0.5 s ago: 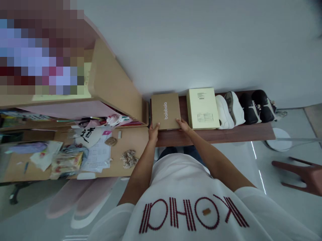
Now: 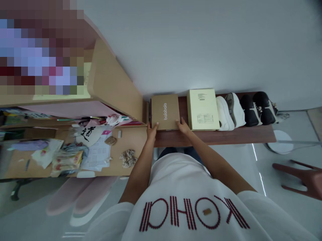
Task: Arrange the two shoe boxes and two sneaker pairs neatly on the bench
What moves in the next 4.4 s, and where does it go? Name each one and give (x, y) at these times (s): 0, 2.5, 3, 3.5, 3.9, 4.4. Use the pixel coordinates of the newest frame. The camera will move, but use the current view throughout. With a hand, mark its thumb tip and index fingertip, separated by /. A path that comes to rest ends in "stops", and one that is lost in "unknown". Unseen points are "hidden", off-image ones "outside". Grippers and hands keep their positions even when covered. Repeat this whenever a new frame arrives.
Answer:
pale yellow shoe box: (203, 110) (197, 103) (197, 108) (206, 108) (204, 109) (198, 112)
left hand: (157, 123)/(151, 120) (200, 117)/(191, 114) (201, 122)/(191, 116) unknown

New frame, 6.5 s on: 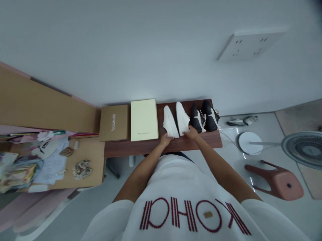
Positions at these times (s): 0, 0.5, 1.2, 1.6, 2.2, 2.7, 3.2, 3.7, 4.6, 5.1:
white sneaker: (170, 123) (169, 121) (165, 118) stops
white sneaker: (183, 118) (181, 118) (177, 115) stops
black sneaker with cream laces: (197, 118) (197, 118) (197, 118) (197, 118) (197, 118) (197, 118) (197, 118) (192, 116) (195, 112) (196, 113)
left hand: (175, 138)/(171, 136) (175, 136)/(171, 135) (172, 133)/(170, 133) (172, 133)/(170, 134) (170, 131)/(169, 131) (181, 130)/(178, 121) (200, 140)/(205, 131) (198, 130)/(198, 129) (196, 128)/(197, 127) (199, 125)/(199, 126)
right hand: (183, 133)/(186, 128) (183, 133)/(185, 131) (179, 130)/(180, 129) (179, 129)/(180, 128) (176, 130)/(177, 130) (183, 122)/(186, 122) (215, 127)/(221, 123) unknown

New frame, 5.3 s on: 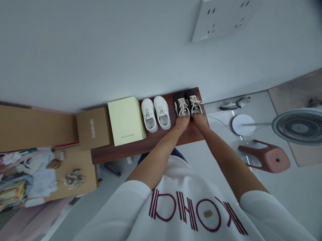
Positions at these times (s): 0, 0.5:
left hand: (186, 120)/(187, 119) (187, 116)/(188, 113)
right hand: (195, 117)/(194, 118) (191, 112)/(193, 111)

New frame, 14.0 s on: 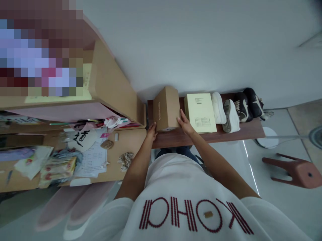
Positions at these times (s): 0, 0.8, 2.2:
left hand: (155, 122)/(155, 122) (155, 124)/(148, 120) (159, 123)/(149, 119)
right hand: (177, 118)/(180, 109) (173, 120)/(174, 118) (190, 122)/(190, 118)

